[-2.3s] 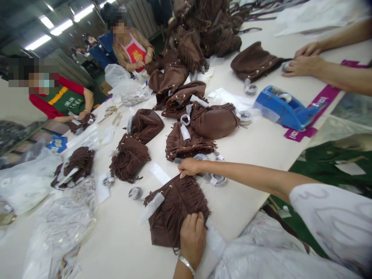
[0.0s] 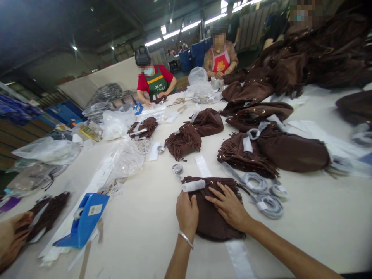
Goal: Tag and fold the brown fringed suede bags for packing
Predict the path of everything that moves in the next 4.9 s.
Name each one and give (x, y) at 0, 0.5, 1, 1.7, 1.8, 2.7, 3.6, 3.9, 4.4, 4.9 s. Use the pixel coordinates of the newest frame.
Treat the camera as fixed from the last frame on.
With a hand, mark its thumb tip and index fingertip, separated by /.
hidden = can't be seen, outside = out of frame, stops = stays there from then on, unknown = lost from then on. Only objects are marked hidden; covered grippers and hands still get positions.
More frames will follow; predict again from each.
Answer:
brown fringed suede bag: (213, 208) (212, 206) (211, 205) (215, 194) (214, 192) (219, 191) (223, 193) (222, 191) (223, 195) (221, 190)
left hand: (193, 196)/(192, 192) (203, 192)/(199, 184) (184, 184)/(186, 175) (203, 183)/(198, 184) (202, 183)/(198, 184) (215, 179)/(218, 185) (221, 187)/(227, 190) (223, 187)/(227, 183) (223, 187)/(230, 187) (223, 188)/(230, 190)
right hand: (223, 205)/(207, 197) (211, 216)/(195, 213) (214, 181)/(212, 176) (221, 179)/(219, 179) (221, 178)/(219, 179) unknown

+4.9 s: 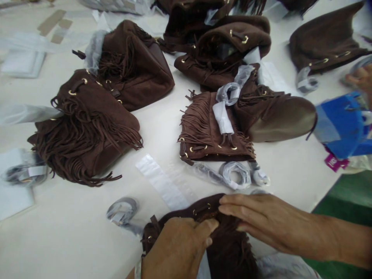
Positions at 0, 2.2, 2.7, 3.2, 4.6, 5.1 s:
brown fringed suede bag: (206, 242) (206, 250) (212, 269) (207, 258) outside outside
left hand: (210, 241)/(219, 227) (220, 217)/(222, 215) (187, 247)/(184, 251) (181, 235)/(168, 236) outside outside

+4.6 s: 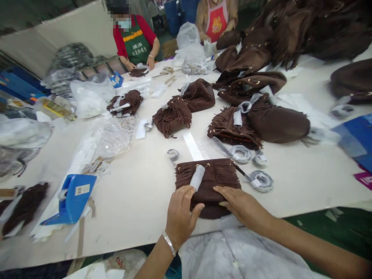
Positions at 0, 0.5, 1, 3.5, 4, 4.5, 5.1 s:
brown fringed suede bag: (208, 186) (209, 191) (209, 191) hidden hidden (178, 149) (178, 149)
brown paper hang tag with string: hidden hidden hidden hidden (88, 168) (65, 162) (132, 132)
left hand: (199, 204)/(197, 190) (182, 208)/(189, 203) (208, 220)/(216, 209) (110, 163)/(105, 158) (100, 158)/(96, 160) (54, 160)/(71, 158) (108, 138)/(116, 137)
right hand: (223, 203)/(214, 190) (230, 212)/(215, 206) (230, 214)/(214, 206) unknown

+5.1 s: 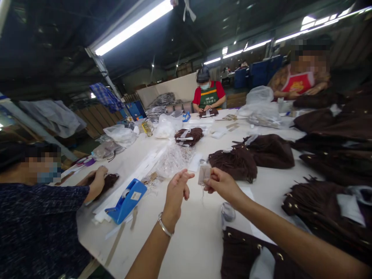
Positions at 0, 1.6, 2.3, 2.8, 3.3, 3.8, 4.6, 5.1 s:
brown fringed suede bag: (264, 260) hidden (273, 261) (261, 254) (256, 244) (254, 242) (250, 234) (252, 235)
brown paper hang tag with string: (205, 174) (251, 211) (250, 210) (252, 208) (251, 206) (248, 207) (245, 204) (240, 204)
left hand: (188, 174)/(189, 171) (252, 205)/(247, 208) (228, 222)/(217, 214) (224, 213)/(222, 208) (221, 211)/(218, 204) (224, 206)/(221, 203) (220, 207)/(225, 211) (232, 216)/(228, 222)

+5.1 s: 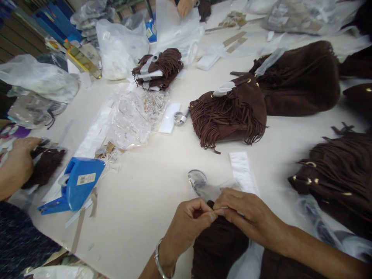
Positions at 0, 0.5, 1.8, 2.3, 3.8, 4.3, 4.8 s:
brown fringed suede bag: (247, 254) (244, 235) (240, 235) (236, 233) (239, 220) (230, 220) (227, 223)
brown paper hang tag with string: (231, 191) (230, 187) (236, 185) (238, 187) hidden (208, 183) (213, 162)
left hand: (216, 213)/(210, 220) (208, 211)/(218, 220) (200, 204)/(204, 193) (194, 200)/(198, 196) (191, 201)/(194, 197) stops
right hand: (224, 211)/(219, 216) (232, 198)/(230, 204) (216, 199)/(213, 202) (213, 196)/(211, 201) unknown

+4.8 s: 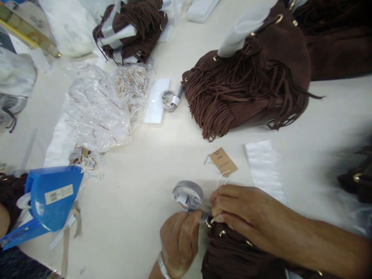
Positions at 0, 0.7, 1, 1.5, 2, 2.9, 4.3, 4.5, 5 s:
brown fringed suede bag: (256, 260) (252, 263) (250, 266) (243, 268) (235, 259) (243, 275) outside stops
brown paper hang tag with string: (223, 162) (222, 163) (221, 164) (221, 165) (218, 167) (225, 164) (211, 200) (209, 206) (211, 205)
left hand: (193, 220)/(197, 215) (194, 219)/(198, 215) (194, 219)/(199, 213) (195, 216)/(194, 205) (205, 221)/(211, 218) (206, 224)/(208, 232) (206, 239)/(207, 235) (202, 245)/(207, 248) (189, 260)/(192, 273)
right hand: (219, 215)/(216, 225) (216, 214)/(219, 226) (217, 215)/(218, 226) (217, 214)/(215, 222) (215, 212)/(216, 220) (214, 222)/(211, 218) (208, 233)/(211, 236) (220, 220)/(217, 222) (220, 200)/(209, 192)

